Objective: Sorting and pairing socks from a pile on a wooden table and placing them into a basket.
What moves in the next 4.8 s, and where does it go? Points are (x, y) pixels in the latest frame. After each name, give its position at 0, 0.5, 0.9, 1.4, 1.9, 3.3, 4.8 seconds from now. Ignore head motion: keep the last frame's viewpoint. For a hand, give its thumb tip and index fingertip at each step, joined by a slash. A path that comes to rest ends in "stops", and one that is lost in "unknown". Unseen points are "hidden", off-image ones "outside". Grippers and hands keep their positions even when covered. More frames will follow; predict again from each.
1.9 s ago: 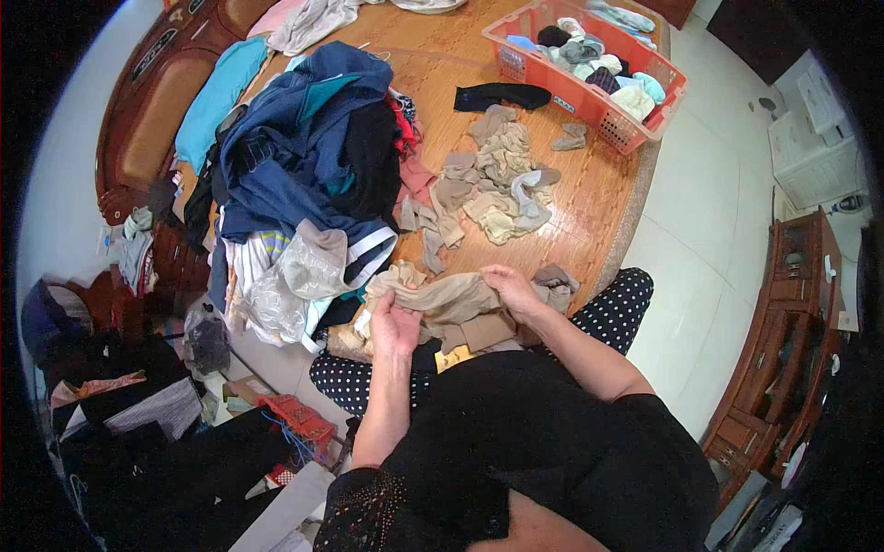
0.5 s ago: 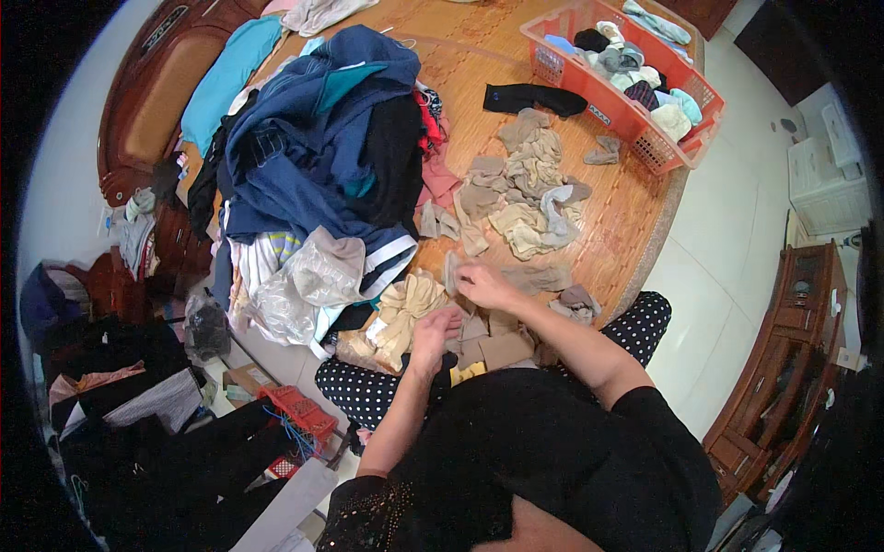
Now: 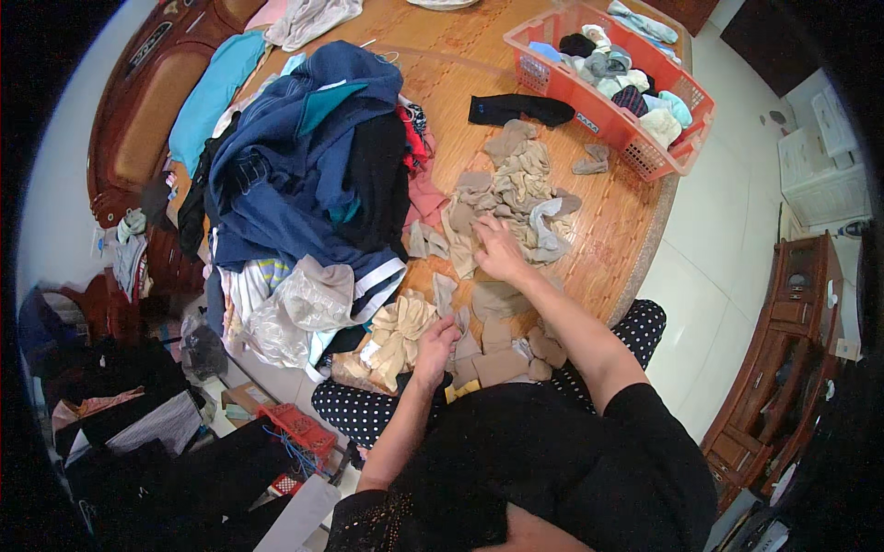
beige nylon sock: (475, 189) (475, 189) (473, 196) (474, 270) (468, 279) (379, 306) (459, 309)
left hand: (455, 328)/(458, 320) (457, 322)/(457, 307) (453, 329)/(457, 319) (453, 280)/(489, 281) (426, 283)/(449, 260) (349, 319)/(363, 292) (467, 329)/(471, 315)
right hand: (484, 247)/(479, 233) (492, 267)/(486, 256) (490, 220)/(485, 206) (536, 256)/(518, 266) (540, 291)/(522, 272) (575, 277)/(569, 269) (493, 311)/(484, 306)

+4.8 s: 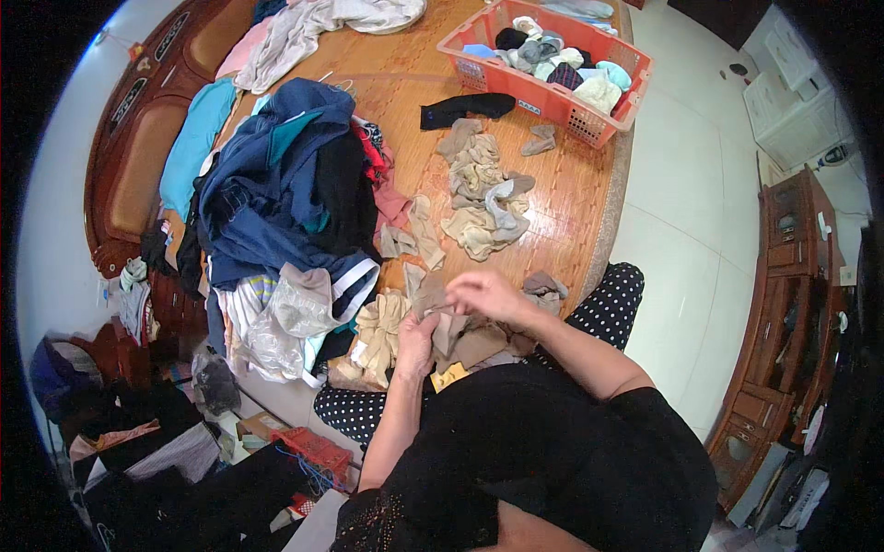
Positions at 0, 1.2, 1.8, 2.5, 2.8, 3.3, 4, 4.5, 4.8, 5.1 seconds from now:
beige nylon sock: (435, 297) (434, 251) stops
light grey sock: (501, 207) (450, 308) (441, 293) (469, 266) (469, 266) (469, 266) (469, 266) (469, 266) (469, 266) (467, 257)
tan nylon sock: hidden hidden (490, 209) (471, 299) (461, 293) (448, 290) (449, 322) (468, 336) (443, 328) (444, 308)
left hand: (443, 313)/(447, 300) (453, 302)/(460, 299) (421, 286)/(448, 279) (455, 286)/(465, 288) (424, 294)/(435, 298) (391, 304)/(397, 301) (390, 321)/(397, 331) (424, 348)/(425, 340) (404, 348)/(409, 344) (426, 341)/(429, 338)
right hand: (465, 293)/(457, 290) (488, 199)/(492, 196) (505, 188)/(487, 191) (493, 308)/(482, 310) (510, 282)/(502, 273) (508, 281)/(495, 267) (509, 290)/(504, 293) (517, 307)/(511, 314) (492, 302)/(492, 306) (480, 276)/(479, 274)

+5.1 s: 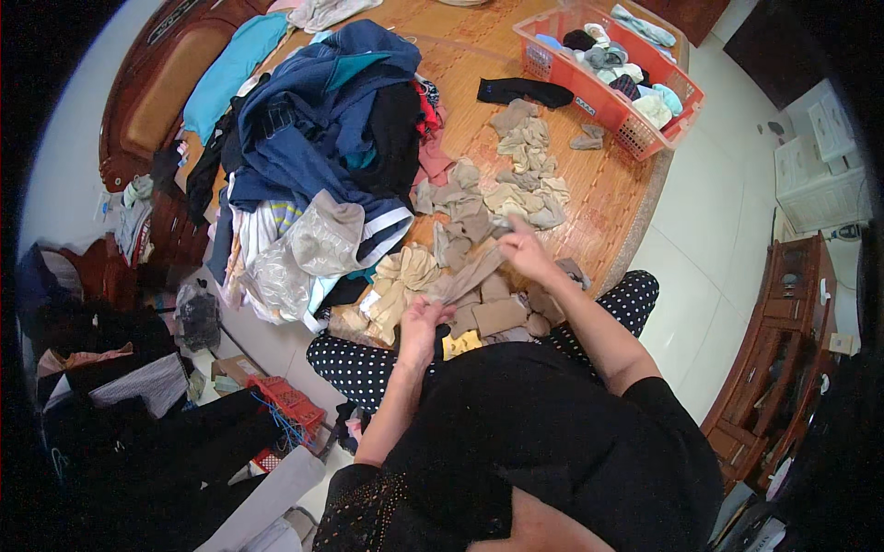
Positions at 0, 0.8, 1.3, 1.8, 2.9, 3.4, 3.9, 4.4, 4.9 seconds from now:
light grey sock: (503, 226) (517, 189) (537, 189) stops
tan nylon sock: (467, 273) (458, 294) (459, 295) (457, 298) (458, 296) (459, 296) (458, 297) (448, 306) (458, 322)
left hand: (443, 302)/(447, 300) (433, 310)/(437, 307) (425, 313)/(431, 309) (423, 312)/(430, 310) (426, 309)/(429, 311) (430, 309)/(435, 308) (427, 311)/(430, 312) (428, 322)/(433, 320) (467, 351)/(468, 352)
right hand: (507, 250)/(505, 248) (535, 209)/(534, 196) (508, 256)/(507, 250) (488, 256)/(483, 245) (555, 220)/(546, 215) (564, 235)/(566, 227) (559, 237)/(556, 230) (461, 264)/(451, 249) (483, 230)/(481, 221)

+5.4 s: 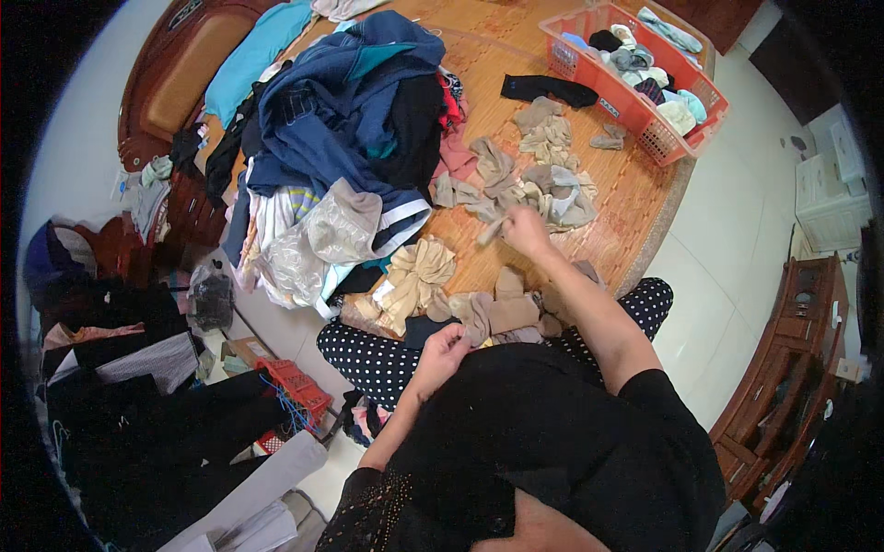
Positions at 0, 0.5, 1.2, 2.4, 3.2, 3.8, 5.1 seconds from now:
light grey sock: (562, 188) (562, 188) (558, 176) (467, 267) (481, 274) (464, 278) hidden
tan nylon sock: (471, 315) (484, 251) (479, 275) hidden hidden hidden hidden
cream nylon sock: (536, 213) (536, 213) (536, 213) (536, 213) (505, 234) (492, 236) (492, 236)
left hand: (472, 339)/(478, 338) (478, 254)/(490, 251) (480, 275)/(490, 267) (461, 263)/(471, 259) (474, 263)/(484, 260) (462, 269)/(469, 268) (467, 265)/(469, 263)
right hand: (510, 223)/(511, 220) (571, 224)/(580, 208) (565, 203)/(566, 187) (494, 289)/(490, 280) (530, 246)/(530, 237) (502, 232)/(511, 200) (541, 161)/(540, 142)

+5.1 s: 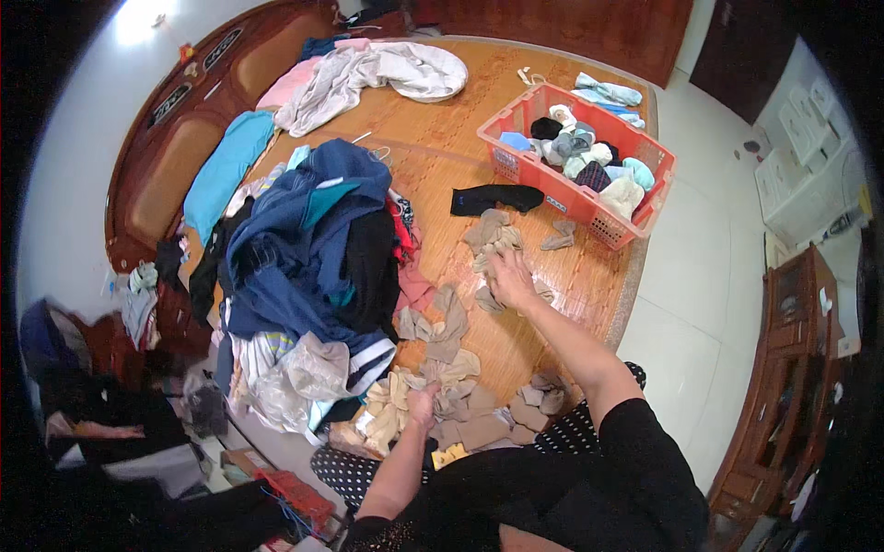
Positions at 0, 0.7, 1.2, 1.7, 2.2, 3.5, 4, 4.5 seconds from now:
small grey-brown sock: (559, 236) (559, 236) (567, 249) (567, 300) (452, 415) hidden hidden hidden
bunch of beige nylon socks: (495, 241) (494, 327) (503, 342) (503, 342) (503, 342) (503, 342) hidden hidden
beige nylon sock: hidden hidden (469, 309) (469, 309) (469, 309) (469, 309) (474, 316) (501, 330)
right hand: (498, 278)/(494, 259) (496, 304)/(494, 299) (564, 272)/(561, 264) (572, 314)/(569, 309) (475, 412)/(463, 400) (533, 333)/(532, 324) (510, 345)/(513, 342) (534, 333)/(528, 333)

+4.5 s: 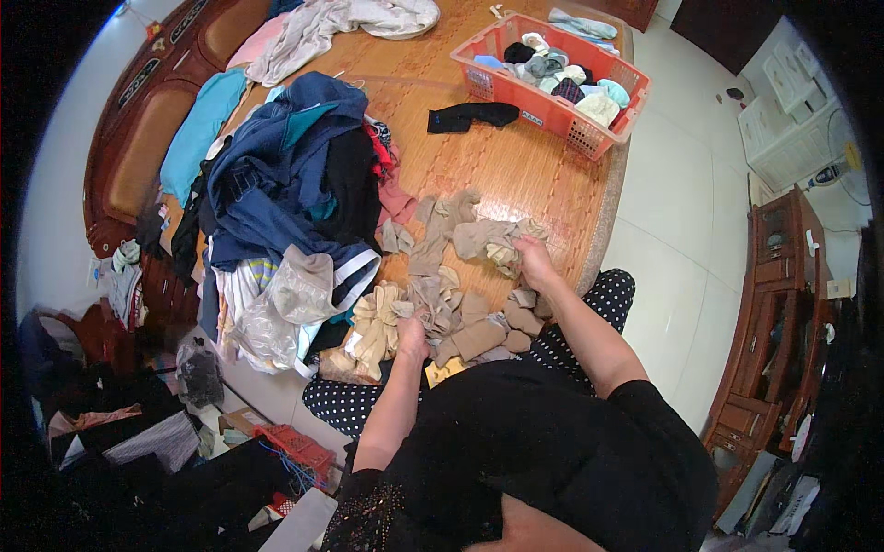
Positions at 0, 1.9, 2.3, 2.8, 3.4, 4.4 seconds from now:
beige nylon sock: (483, 239) (494, 274) (441, 296) (419, 293) (418, 301) (441, 300)
beige nylon sock: hidden hidden hidden (460, 244) (475, 236) (447, 273)
left hand: (430, 310)/(431, 301) (455, 289)/(480, 301) (443, 294)/(451, 278) (400, 285)/(425, 267) (386, 287)/(416, 272) (409, 258)/(457, 254)
right hand: (517, 238)/(510, 239) (509, 280)/(506, 284) (484, 349)/(478, 346) (487, 258)/(488, 251) (512, 226)/(505, 226) (456, 245)/(456, 247)

